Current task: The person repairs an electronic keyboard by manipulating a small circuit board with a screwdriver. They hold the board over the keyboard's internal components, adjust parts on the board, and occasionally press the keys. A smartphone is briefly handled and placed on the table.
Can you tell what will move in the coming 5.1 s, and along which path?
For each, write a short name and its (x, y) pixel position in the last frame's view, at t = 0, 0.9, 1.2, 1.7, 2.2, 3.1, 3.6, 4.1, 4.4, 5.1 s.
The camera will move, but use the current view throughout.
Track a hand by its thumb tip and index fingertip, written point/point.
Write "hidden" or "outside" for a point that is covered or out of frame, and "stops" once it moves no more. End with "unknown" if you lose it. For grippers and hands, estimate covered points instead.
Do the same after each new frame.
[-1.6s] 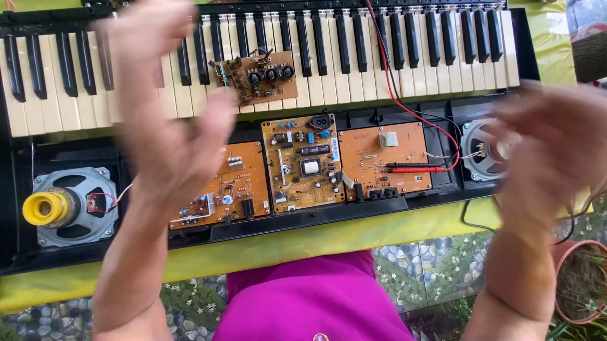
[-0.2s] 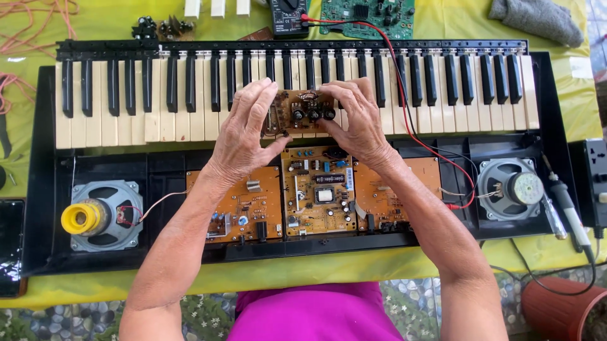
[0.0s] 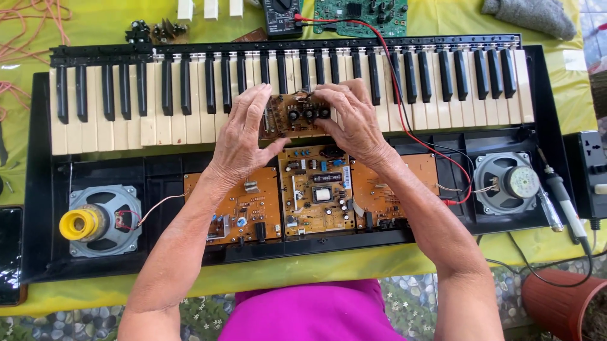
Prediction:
left hand: (289, 137)/(272, 89) (289, 134)/(267, 95) (288, 135)/(272, 99) (277, 124)/(242, 79) (273, 128)/(244, 85) (278, 134)/(251, 88) (264, 119)/(263, 106) (263, 117)/(259, 117) (264, 116)/(262, 111) (275, 125)/(273, 119)
right hand: (314, 117)/(315, 91) (318, 113)/(324, 85) (319, 114)/(319, 99) (323, 117)/(329, 99) (317, 120)/(326, 104) (328, 104)/(334, 95) (307, 102)/(315, 95) (309, 111)/(309, 93) (310, 111)/(308, 99) (318, 117)/(323, 96)

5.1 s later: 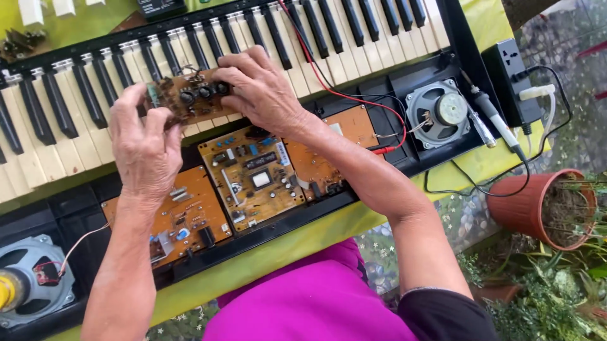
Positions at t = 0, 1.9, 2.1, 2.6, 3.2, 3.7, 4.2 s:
small brown circuit board with three knobs: (193, 97) (186, 102) (199, 103) (188, 98) (174, 133) (185, 131) (168, 122)
clear-handled tester screwdriver: (479, 126) hidden hidden (217, 53) (231, 80) (248, 93) (271, 60)
left hand: (174, 121)/(165, 115) (171, 128)/(137, 89) (178, 129)/(156, 92) (176, 124)/(142, 91) (92, 137)/(177, 101) (191, 156)/(178, 116) (167, 131)/(160, 113)

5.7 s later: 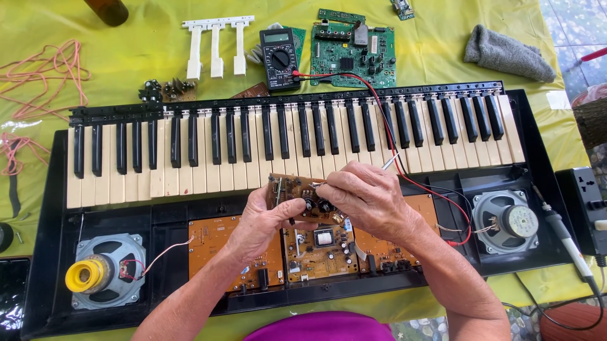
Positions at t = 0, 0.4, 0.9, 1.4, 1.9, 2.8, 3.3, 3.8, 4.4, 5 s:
small brown circuit board with three knobs: (308, 196) (309, 197) (306, 197) (306, 196) (307, 194) (308, 194) (308, 194) (304, 195) (288, 174) (285, 172)
clear-handled tester screwdriver: (382, 169) (379, 170) (347, 195) (354, 195) (347, 191) (353, 183) (351, 183) (354, 183) (393, 190) (327, 204)
left hand: (307, 202)/(307, 186) (308, 202)/(306, 185) (308, 204)/(304, 187) (307, 206)/(303, 188) (305, 207)/(303, 186) (305, 205)/(300, 187) (288, 194)/(302, 178) (282, 191)/(296, 174) (257, 177)/(271, 158) (256, 172)/(272, 155)
right hand: (327, 185)/(320, 193) (326, 182)/(315, 189) (322, 192)/(322, 181) (326, 198)/(324, 187) (326, 187)/(327, 182) (323, 185)/(327, 182) (321, 180)/(326, 179) (322, 178)/(326, 173) (371, 171)/(363, 161) (318, 236)/(327, 214)

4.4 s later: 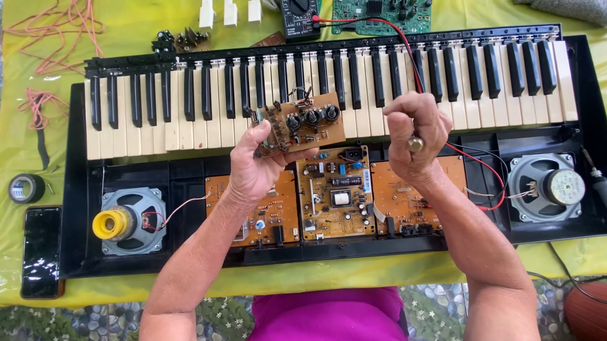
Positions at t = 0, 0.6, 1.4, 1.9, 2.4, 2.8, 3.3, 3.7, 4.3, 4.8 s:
small brown circuit board with three knobs: (301, 124) (298, 122) (293, 123) (288, 124) (286, 124) (285, 124) (286, 127) (285, 126) (289, 131) (293, 132)
clear-handled tester screwdriver: (415, 140) (341, 153) (357, 154) (357, 149) (366, 143) (372, 132) (373, 129) (389, 135) (395, 123) (404, 133)
left hand: (268, 127)/(283, 107) (266, 121)/(284, 103) (258, 123)/(272, 96) (252, 122)/(269, 97) (247, 119)/(268, 98) (247, 120)/(271, 100) (249, 119)/(272, 101) (243, 122)/(267, 98) (250, 124)/(273, 100) (256, 127)/(276, 98)
right hand: (392, 117)/(384, 109) (330, 186)/(341, 164) (343, 160)/(347, 150) (341, 156)/(348, 146) (364, 139)/(362, 141) (383, 120)/(371, 130) (386, 110)/(374, 122) (401, 117)/(388, 130) (415, 98)/(402, 118) (415, 109)/(405, 127)

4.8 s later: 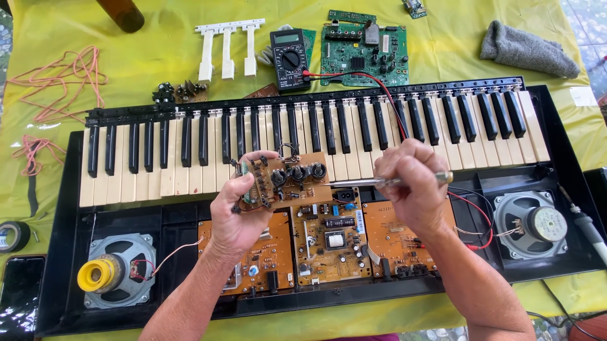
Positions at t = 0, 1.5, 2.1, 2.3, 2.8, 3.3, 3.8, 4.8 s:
small brown circuit board with three knobs: (285, 181) (296, 185) (296, 188) (297, 188) (212, 132) (275, 133) (292, 132) (292, 137)
clear-handled tester screwdriver: (390, 182) (350, 213) (357, 218) (360, 217) (376, 153) (384, 145) (360, 149) (361, 145)
left hand: (251, 178)/(269, 149) (268, 183)/(283, 158) (268, 182)/(283, 158) (268, 185)/(281, 159) (199, 146)/(188, 132) (254, 129)/(241, 112) (279, 127)/(263, 114) (278, 159)/(265, 108)
right hand: (398, 160)/(391, 176) (344, 213)/(344, 214) (355, 219)/(352, 220) (361, 216)/(355, 219) (375, 165)/(386, 149) (399, 144)/(389, 138) (372, 147)/(375, 144) (367, 145)/(369, 141)

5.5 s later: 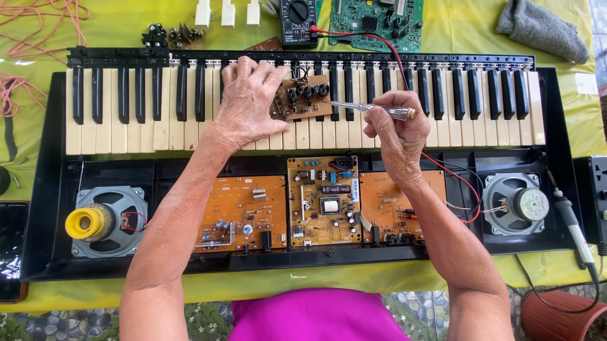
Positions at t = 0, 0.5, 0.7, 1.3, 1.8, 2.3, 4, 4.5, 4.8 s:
small brown circuit board with three knobs: (297, 98) (303, 92) (310, 96) (311, 97) (311, 97) (312, 95) (302, 96) stops
clear-handled tester screwdriver: (373, 109) (376, 107) (376, 106) (368, 110) (363, 113) (361, 115) (370, 105) (385, 102) (379, 101)
left hand: (287, 128)/(283, 68) (287, 119)/(289, 59) (294, 122)/(299, 59) (295, 125)/(306, 66) (295, 122)/(304, 66) (294, 115)/(301, 61) unknown
right hand: (375, 108)/(379, 103) (379, 105)/(384, 102) (379, 104)/(384, 101) (369, 108)/(372, 106) (365, 110)/(369, 108) (363, 112)/(367, 112) (378, 105)/(383, 103) (396, 116)/(393, 104) (378, 114)/(383, 107)

